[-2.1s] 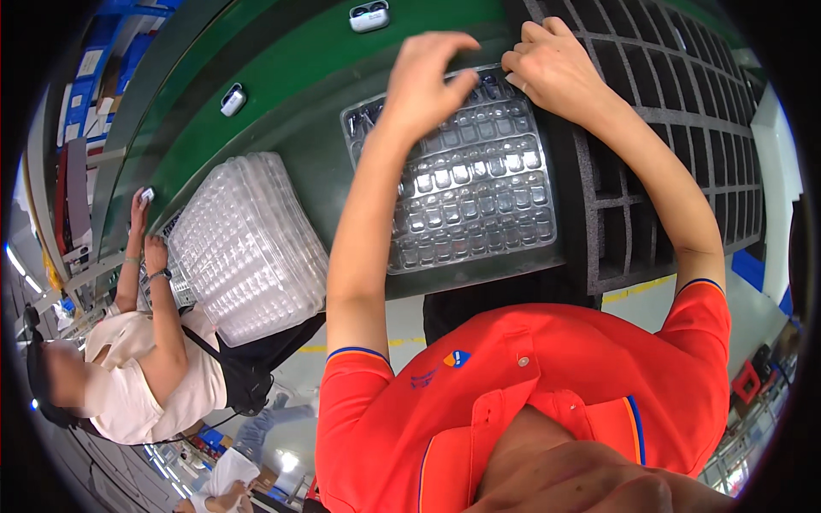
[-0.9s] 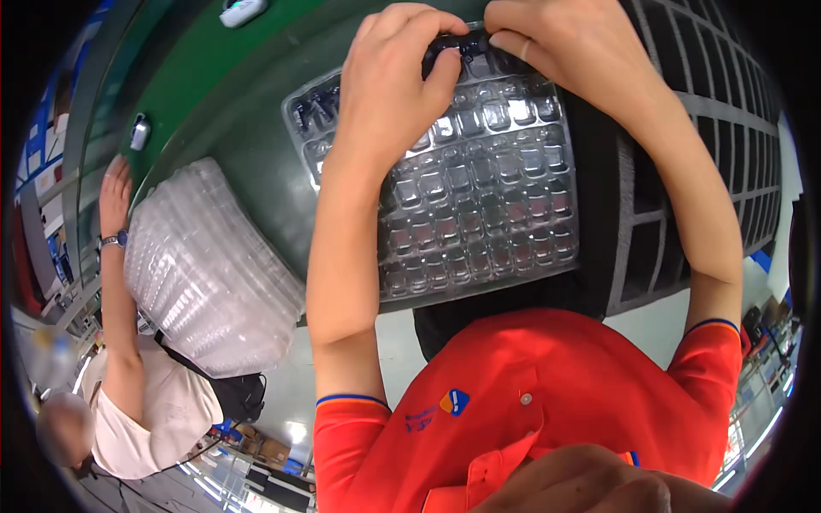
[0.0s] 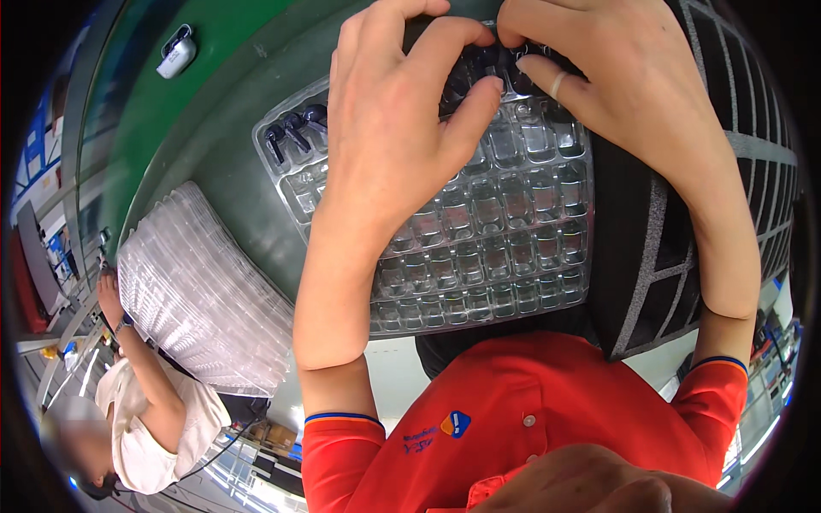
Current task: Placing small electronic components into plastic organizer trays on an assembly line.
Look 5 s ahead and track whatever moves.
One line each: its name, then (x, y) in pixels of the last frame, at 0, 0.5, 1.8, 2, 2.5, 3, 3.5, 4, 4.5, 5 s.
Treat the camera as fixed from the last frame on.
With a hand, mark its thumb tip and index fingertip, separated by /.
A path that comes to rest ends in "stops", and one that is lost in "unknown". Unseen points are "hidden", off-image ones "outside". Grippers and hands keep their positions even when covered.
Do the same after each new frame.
silver-lilac earbud charging case: hidden hidden hidden hidden (781, 290) (788, 295) (787, 263) outside outside (46, 290)
silver-lilac earbud charging case: hidden hidden hidden hidden (765, 178) (778, 177) hidden (565, 272) (355, 242) (181, 96)
left hand: (479, 89)/(465, 34) (475, 76)/(476, 38) (477, 136)/(474, 79) (443, 140)/(438, 76) (748, 166)/(762, 148) (759, 186)/(747, 149) unknown
right hand: (542, 71)/(537, 44) (519, 64)/(525, 47) (778, 275)/(782, 263) (773, 285)/(779, 276) (746, 236)/(752, 233) (760, 243)/(759, 220) (784, 238)/(787, 223) (673, 297)/(642, 235) (428, 123)/(449, 92) outside

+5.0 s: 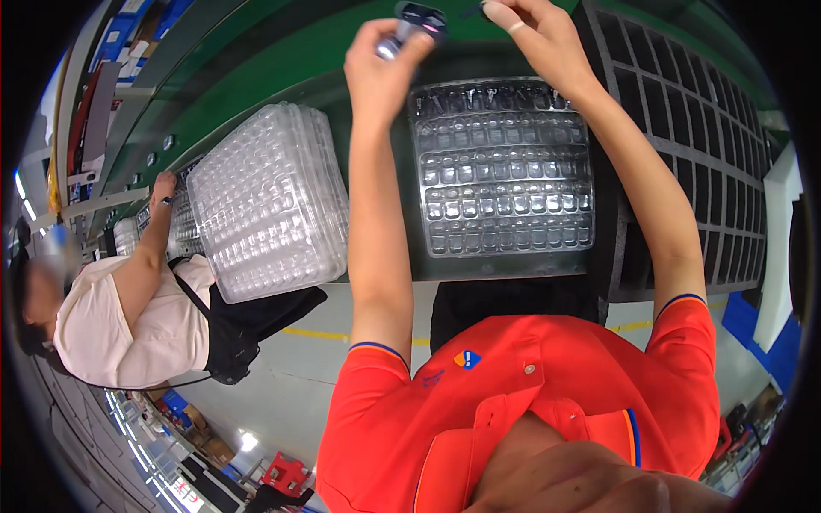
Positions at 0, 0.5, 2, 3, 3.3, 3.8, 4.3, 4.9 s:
silver-lilac earbud charging case: (421, 22) (408, 9) (220, 99) stops
silver-lilac earbud charging case: (389, 47) (396, 26) (478, 131) (484, 80) (385, 6) (355, 15) (298, 50) (298, 50)
left hand: (423, 38)/(406, 34) outside (489, 142)/(474, 98) (499, 101)/(493, 53) (400, 11)/outside (365, 18)/(332, 12) (409, 133)/(400, 114) (662, 196)/(661, 188)
right hand: (487, 11)/(484, 14) (440, 133)/(442, 122) (499, 124)/(497, 111) (502, 84)/(497, 71) (490, 74)/(481, 62) (450, 133)/(439, 118) (508, 88)/(493, 67) (675, 108)/(684, 114)

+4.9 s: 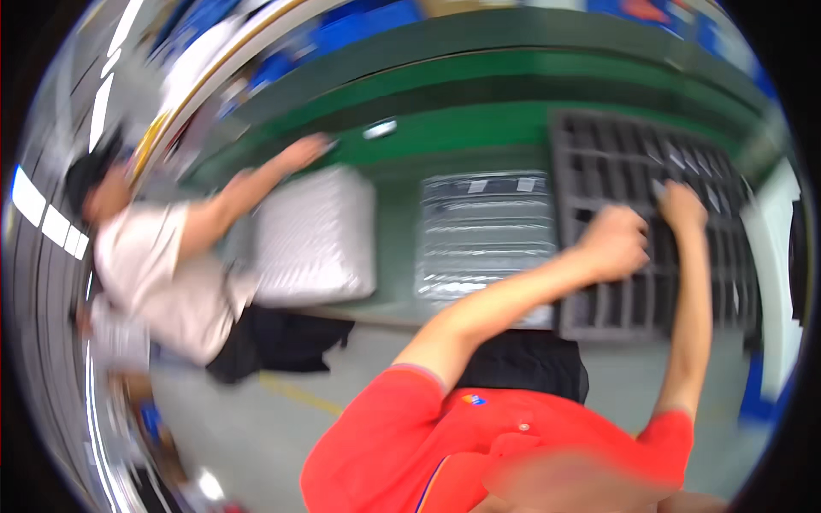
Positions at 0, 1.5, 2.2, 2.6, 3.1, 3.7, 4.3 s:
silver-lilac earbud charging case: (661, 190) (522, 253) (523, 222) (466, 194) (442, 128) (429, 126) (420, 128)
left hand: (636, 260)/(636, 254) (548, 216)/(546, 197) (526, 242)/(519, 199) (471, 214)/(455, 183) (443, 130)/(433, 119) (419, 126)/(419, 115) (414, 129)/(410, 126)
right hand: (660, 190)/(671, 194) (567, 217)/(560, 225) (529, 234)/(533, 219) (509, 189)/(510, 182) (466, 208)/(460, 195) (710, 270)/(717, 253) (736, 317)/(741, 313)

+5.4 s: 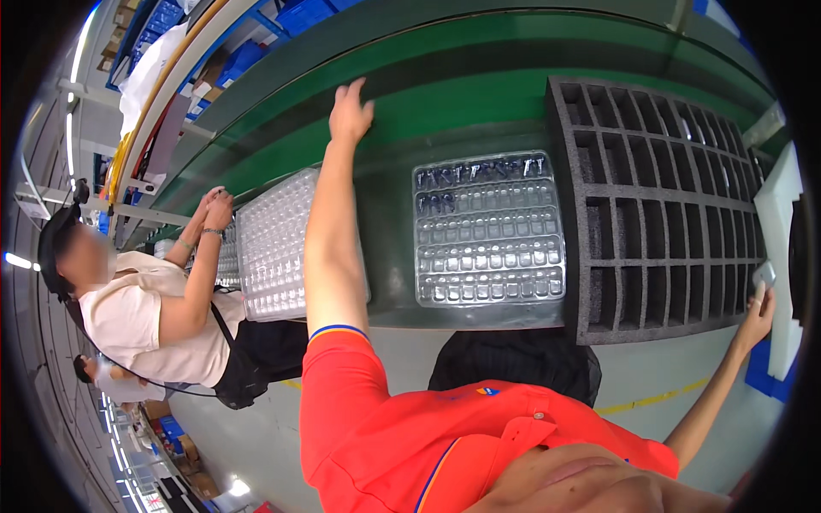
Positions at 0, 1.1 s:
silver-lilac earbud charging case: (763, 276) (517, 234)
left hand: (370, 105)/(363, 82) (531, 251)/(509, 190)
right hand: (761, 288)/(765, 284) (516, 243)/(518, 219)

